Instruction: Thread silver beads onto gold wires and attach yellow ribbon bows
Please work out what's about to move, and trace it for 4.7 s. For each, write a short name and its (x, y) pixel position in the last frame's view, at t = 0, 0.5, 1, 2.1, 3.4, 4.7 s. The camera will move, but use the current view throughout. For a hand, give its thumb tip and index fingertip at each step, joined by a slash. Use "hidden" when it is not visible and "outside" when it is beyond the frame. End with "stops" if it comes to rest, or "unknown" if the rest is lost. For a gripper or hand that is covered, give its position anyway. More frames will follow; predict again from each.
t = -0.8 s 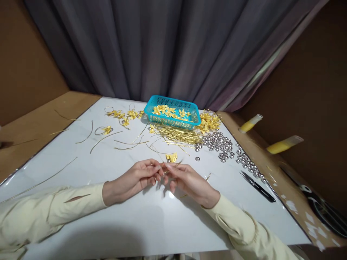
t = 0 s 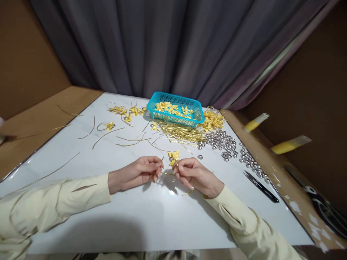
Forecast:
yellow ribbon bow with silver bead: (173, 156) (173, 156) (173, 156) (173, 156) (175, 156) (186, 135)
gold wire loop: (168, 173) (167, 183) (167, 193) (166, 195) (175, 171) (183, 145)
left hand: (162, 166)/(161, 167) (165, 184)/(165, 187) (167, 190)/(166, 198) (170, 197)/(164, 204) (175, 160)/(174, 163) (186, 136)/(185, 137)
right hand: (177, 169)/(175, 174) (172, 184)/(171, 190) (171, 190)/(170, 196) (169, 195)/(167, 198) (185, 170)/(177, 172) (189, 148)/(181, 149)

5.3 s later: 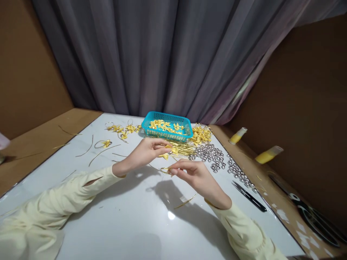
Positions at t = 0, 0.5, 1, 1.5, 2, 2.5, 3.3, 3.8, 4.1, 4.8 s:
yellow ribbon bow with silver bead: (170, 147) (172, 144) (176, 150) (177, 150) (177, 151) (175, 149) (176, 149) stops
gold wire loop: (165, 170) (177, 191) (178, 158) (178, 159) (177, 161) (176, 159) (177, 156) (179, 157) stops
left hand: (172, 149)/(172, 149) (170, 145)/(172, 143) (173, 153)/(175, 151) (172, 156)/(177, 151) (171, 156)/(176, 149) (172, 153)/(175, 148) (177, 152)/(176, 144) (178, 153)/(180, 151) (175, 151)/(177, 150) (175, 150)/(167, 163)
right hand: (171, 169)/(167, 173) (188, 184)/(180, 191) (184, 155)/(180, 160) (181, 154)/(178, 159) (180, 155)/(177, 160) (180, 151)/(178, 155) (187, 152)/(184, 158) (188, 154)/(186, 159) (187, 155)/(184, 159) (188, 158)/(184, 162)

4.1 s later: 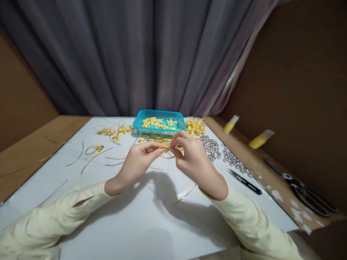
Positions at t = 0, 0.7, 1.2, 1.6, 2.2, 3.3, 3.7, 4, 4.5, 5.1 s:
yellow ribbon bow with silver bead: (166, 147) (166, 148) (163, 150) (163, 147) (162, 143) (164, 162) (167, 174) (164, 189) (164, 191) (163, 192)
gold wire loop: (168, 154) (167, 156) (167, 159) (164, 154) (162, 147) (165, 170) (167, 184) (164, 199) (165, 201) (163, 201)
thin needle with thread: hidden hidden hidden hidden hidden (206, 130) (203, 149) (179, 192) hidden hidden
left hand: (165, 148)/(167, 147) (164, 147)/(158, 162) (164, 152)/(157, 162) (161, 147)/(155, 159) (158, 145)/(150, 156) (165, 160)/(153, 171) (167, 172)/(155, 184) (164, 184)/(156, 198) (164, 188)/(156, 202) (164, 189)/(154, 200)
right hand: (178, 151)/(174, 155) (179, 153)/(174, 158) (175, 154)/(174, 159) (172, 151)/(168, 151) (164, 151)/(165, 155) (210, 131)/(200, 118) (211, 137)/(209, 131) (183, 192)/(178, 186) (174, 192)/(168, 187) (178, 196)/(171, 200)

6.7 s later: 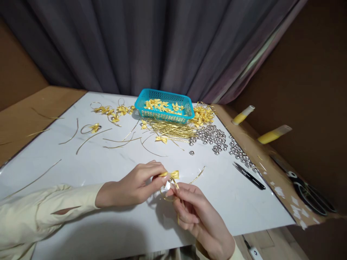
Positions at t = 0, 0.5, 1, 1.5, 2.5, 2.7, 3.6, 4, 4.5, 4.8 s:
yellow ribbon bow with silver bead: (170, 175) (171, 175) (168, 165) (166, 156) (162, 144) (160, 141) (165, 152) (166, 153) stops
gold wire loop: (170, 189) (172, 188) (172, 176) (169, 169) (162, 148) (159, 145) (164, 155) (168, 161) (169, 164) (169, 164)
thin needle with thread: hidden hidden hidden hidden (182, 165) (174, 179) (172, 164) (173, 169) stops
left hand: (167, 176)/(160, 190) (165, 177)/(160, 189) (165, 166)/(159, 180) (162, 156)/(160, 171) (158, 146)/(162, 150) (156, 144)/(157, 153) (161, 151)/(150, 164) (164, 154)/(158, 167) stops
right hand: (173, 185)/(169, 197) (174, 179)/(171, 192) (174, 181)/(166, 189) (179, 178)/(175, 165) (177, 171)/(176, 174) (180, 172)/(178, 176) (180, 168)/(173, 173) (183, 172)/(177, 185) (181, 169)/(176, 183) (180, 169)/(176, 182)

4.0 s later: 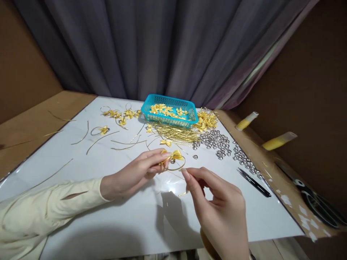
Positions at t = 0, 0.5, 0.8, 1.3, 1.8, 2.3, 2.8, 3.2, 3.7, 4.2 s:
yellow ribbon bow with silver bead: (172, 155) (172, 157) (172, 157) (172, 158) (171, 158) (171, 158) (170, 158) (171, 157) (165, 139) (161, 136)
gold wire loop: (174, 162) (175, 165) (175, 165) (173, 163) (168, 159) (167, 159) (167, 158) (167, 158) (164, 147) (160, 145)
thin needle with thread: (179, 170) (179, 168) (178, 169) (178, 168) (176, 164) (175, 167) (176, 165) (175, 170) (166, 169) (149, 178)
left hand: (170, 156)/(165, 167) (171, 156)/(165, 169) (171, 157)/(165, 169) (170, 157)/(163, 168) (169, 159)/(154, 168) (167, 158)/(154, 168) (165, 157)/(152, 169) (168, 155)/(153, 168) (162, 141)/(170, 155) (160, 138)/(168, 151)
right hand: (188, 173)/(183, 185) (186, 170)/(182, 184) (186, 170)/(182, 183) (184, 169)/(181, 183) (182, 170)/(179, 180) (183, 172)/(179, 181) (181, 173)/(179, 182) (183, 179)/(179, 186) (168, 178)/(170, 188) (154, 188)/(153, 189)

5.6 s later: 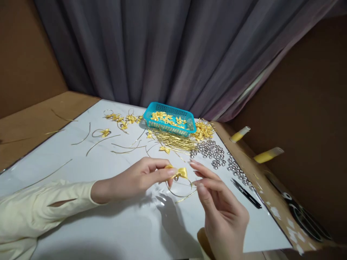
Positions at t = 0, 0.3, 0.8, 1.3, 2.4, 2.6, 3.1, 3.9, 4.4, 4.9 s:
yellow ribbon bow with silver bead: (177, 172) (178, 175) (178, 173) (180, 181) (177, 175) stops
gold wire loop: (179, 186) (177, 191) (177, 184) (181, 195) (180, 188) (180, 184) (180, 185) (180, 184) (178, 181) (174, 175)
left hand: (176, 168)/(170, 188) (177, 171)/(170, 190) (176, 171)/(170, 189) (179, 179)/(174, 198) (175, 174)/(170, 192) (177, 172)/(169, 188) (177, 174)/(170, 190) (178, 174)/(171, 190) (178, 173)/(170, 187) (174, 172)/(162, 186)
right hand: (199, 185)/(196, 191) (192, 192)/(189, 199) (189, 193)/(187, 195) (192, 192)/(185, 195) (194, 191)/(189, 195) (198, 196)/(189, 202) (193, 197)/(185, 202) (192, 196)/(185, 203) (188, 193)/(181, 195) (187, 192)/(181, 194)

